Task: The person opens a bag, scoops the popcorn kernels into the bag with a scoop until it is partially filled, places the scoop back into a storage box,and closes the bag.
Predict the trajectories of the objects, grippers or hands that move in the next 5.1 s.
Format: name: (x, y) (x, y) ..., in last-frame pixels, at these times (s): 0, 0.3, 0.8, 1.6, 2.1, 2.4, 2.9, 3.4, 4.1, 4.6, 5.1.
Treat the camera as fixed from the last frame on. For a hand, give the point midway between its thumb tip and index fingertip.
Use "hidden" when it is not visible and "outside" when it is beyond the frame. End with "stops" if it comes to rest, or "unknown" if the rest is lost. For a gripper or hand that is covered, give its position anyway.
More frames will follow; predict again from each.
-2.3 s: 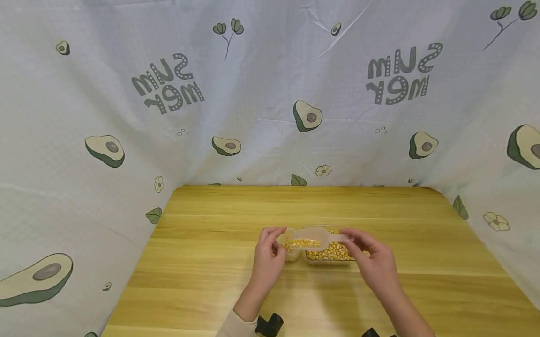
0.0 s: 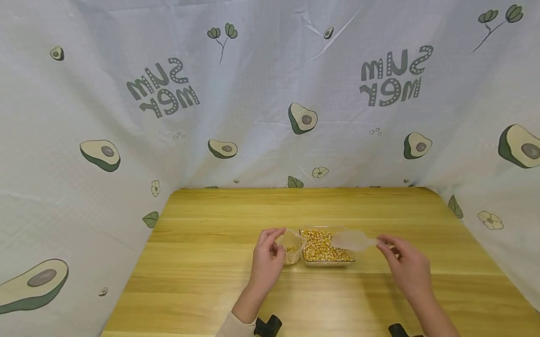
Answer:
translucent plastic scoop: (353, 241) (351, 241) (348, 238) (338, 240) (335, 241) (335, 241) (335, 242) (334, 242) (333, 242) (333, 244) (336, 242)
right hand: (390, 243) (386, 241) (380, 239) (373, 243) (369, 244) (368, 245) (368, 245) (370, 248) (369, 248) (370, 249) (374, 246)

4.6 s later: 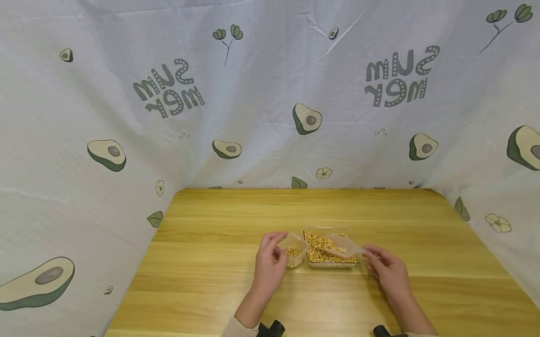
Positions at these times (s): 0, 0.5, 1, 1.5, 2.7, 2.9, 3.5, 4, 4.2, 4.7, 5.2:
translucent plastic scoop: (337, 245) (341, 243) (335, 236) (327, 238) (320, 241) (319, 241) (318, 242) (318, 244) (318, 244) (328, 240) (338, 242)
right hand: (374, 251) (379, 248) (375, 241) (367, 241) (359, 242) (358, 242) (357, 244) (358, 245) (359, 245) (370, 243) (381, 245)

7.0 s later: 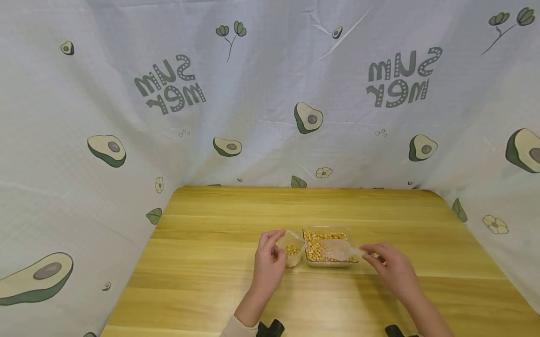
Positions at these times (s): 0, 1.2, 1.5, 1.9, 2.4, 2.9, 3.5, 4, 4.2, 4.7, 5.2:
translucent plastic scoop: (340, 250) (336, 249) (336, 249) (337, 248) (338, 248) (337, 247) (339, 242) (330, 237) (325, 238) (321, 238) (319, 238)
right hand: (373, 255) (370, 254) (371, 254) (374, 255) (373, 255) (374, 254) (380, 248) (371, 241) (365, 241) (361, 239) (358, 239)

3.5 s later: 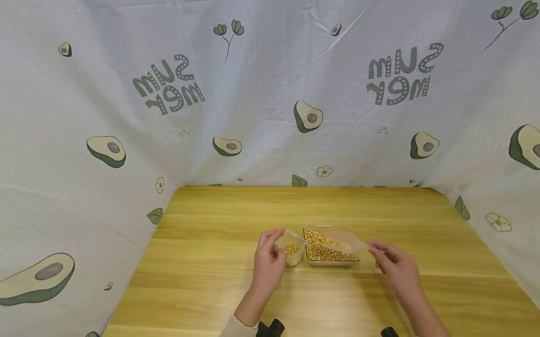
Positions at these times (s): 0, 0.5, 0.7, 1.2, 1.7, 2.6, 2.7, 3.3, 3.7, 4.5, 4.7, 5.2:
translucent plastic scoop: (339, 242) (330, 237) (325, 237) (321, 237) (319, 237) (320, 239) (320, 239) (327, 236) (338, 235) (347, 245) (350, 247) (352, 247)
right hand: (381, 247) (372, 240) (366, 240) (362, 239) (358, 238) (359, 241) (360, 241) (370, 238) (381, 237) (386, 243) stops

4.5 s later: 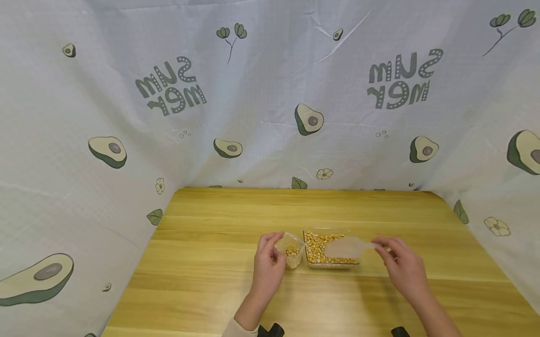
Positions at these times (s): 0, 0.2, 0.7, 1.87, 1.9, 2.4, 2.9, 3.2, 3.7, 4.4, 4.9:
translucent plastic scoop: (348, 247) (350, 249) (352, 250) (343, 252) (343, 252) (339, 253) stops
right hand: (386, 246) (388, 247) (387, 246) (374, 253) (374, 254) (373, 258) stops

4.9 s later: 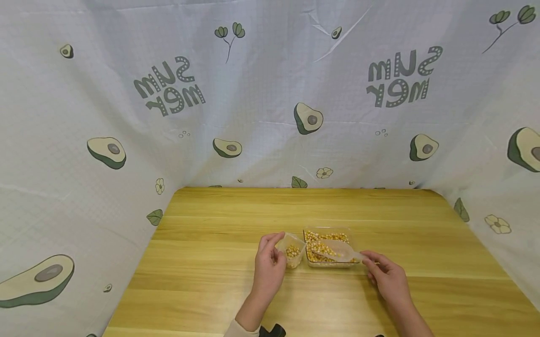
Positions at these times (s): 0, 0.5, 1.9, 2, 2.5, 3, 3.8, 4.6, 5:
translucent plastic scoop: (337, 250) (339, 247) (322, 243) (322, 243) (320, 242) (319, 242) (321, 242) (342, 240) (349, 245)
right hand: (374, 257) (377, 253) (364, 243) (363, 243) (360, 241) (358, 241) (363, 243) (385, 242) (386, 246)

